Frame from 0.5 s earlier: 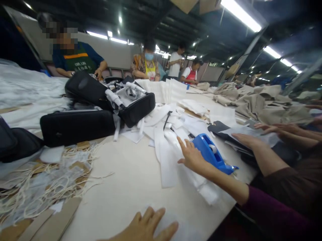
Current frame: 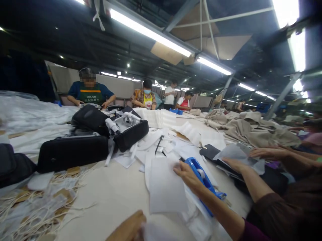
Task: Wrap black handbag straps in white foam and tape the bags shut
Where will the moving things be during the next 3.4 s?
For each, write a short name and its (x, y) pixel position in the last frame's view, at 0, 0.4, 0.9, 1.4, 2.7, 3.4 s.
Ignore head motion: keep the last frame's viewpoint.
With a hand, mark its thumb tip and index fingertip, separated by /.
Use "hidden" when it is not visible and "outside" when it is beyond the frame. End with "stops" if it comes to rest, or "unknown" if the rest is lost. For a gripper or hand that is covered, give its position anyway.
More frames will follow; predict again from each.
thin white wrapping sheets: (167, 187) (168, 167) (190, 144) hidden hidden hidden
right hand: (174, 169)/(173, 169) (172, 167)/(171, 164) (194, 145)/(194, 143) unknown

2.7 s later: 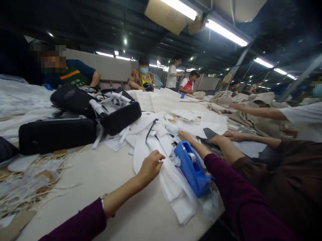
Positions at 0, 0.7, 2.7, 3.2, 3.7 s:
left hand: (162, 162)/(166, 160) (177, 139)/(175, 141) unknown

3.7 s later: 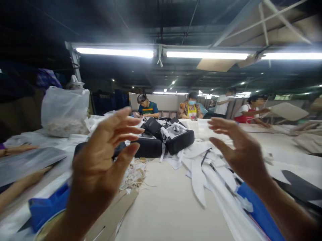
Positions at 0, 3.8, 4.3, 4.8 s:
black handbag with foam-wrapped straps: (178, 139) outside outside (176, 223)
left hand: (144, 141)/(139, 119) outside (157, 215)/(155, 231) unknown
right hand: (206, 138)/(206, 125) outside outside outside/(211, 231)

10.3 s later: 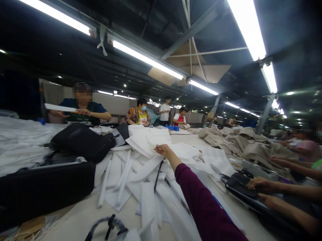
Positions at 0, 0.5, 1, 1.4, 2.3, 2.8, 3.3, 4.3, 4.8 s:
black handbag with foam-wrapped straps: (128, 234) (128, 234) outside outside outside outside outside outside outside

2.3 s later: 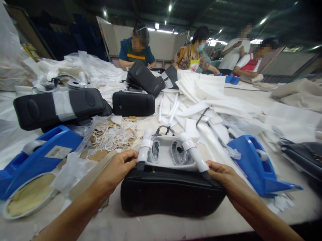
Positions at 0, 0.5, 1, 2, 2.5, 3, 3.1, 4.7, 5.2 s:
black handbag with foam-wrapped straps: (173, 179) (176, 178) (178, 179) (177, 177) (175, 175) (176, 176) (176, 176) (161, 174) (158, 177)
left hand: (142, 162)/(142, 164) (138, 159)/(137, 162) (139, 161)/(135, 169) (123, 185)/(133, 181) (131, 181)/(134, 184) (141, 173)/(143, 175) (141, 171)/(142, 170) unknown
right hand: (203, 173)/(201, 171) (204, 173)/(203, 168) (207, 167)/(208, 178) (154, 192)/(150, 180) (156, 192)/(146, 182) (157, 194)/(146, 185) (156, 194)/(145, 187) (228, 198)/(215, 185) (212, 194)/(207, 197)

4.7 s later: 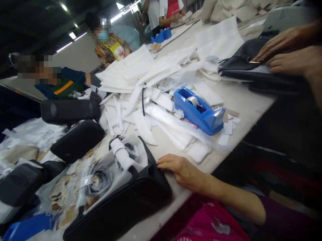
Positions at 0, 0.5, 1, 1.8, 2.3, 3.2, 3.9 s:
black handbag with foam-wrapped straps: (121, 194) (121, 196) (118, 202) (118, 204) (127, 196) (130, 199) (116, 215)
right hand: (175, 172)/(156, 172) (162, 179)/(157, 187) (135, 198)/(137, 155) (132, 186)/(139, 151) (138, 172)/(144, 148) (123, 168)/(130, 138) (102, 194)/(79, 195)

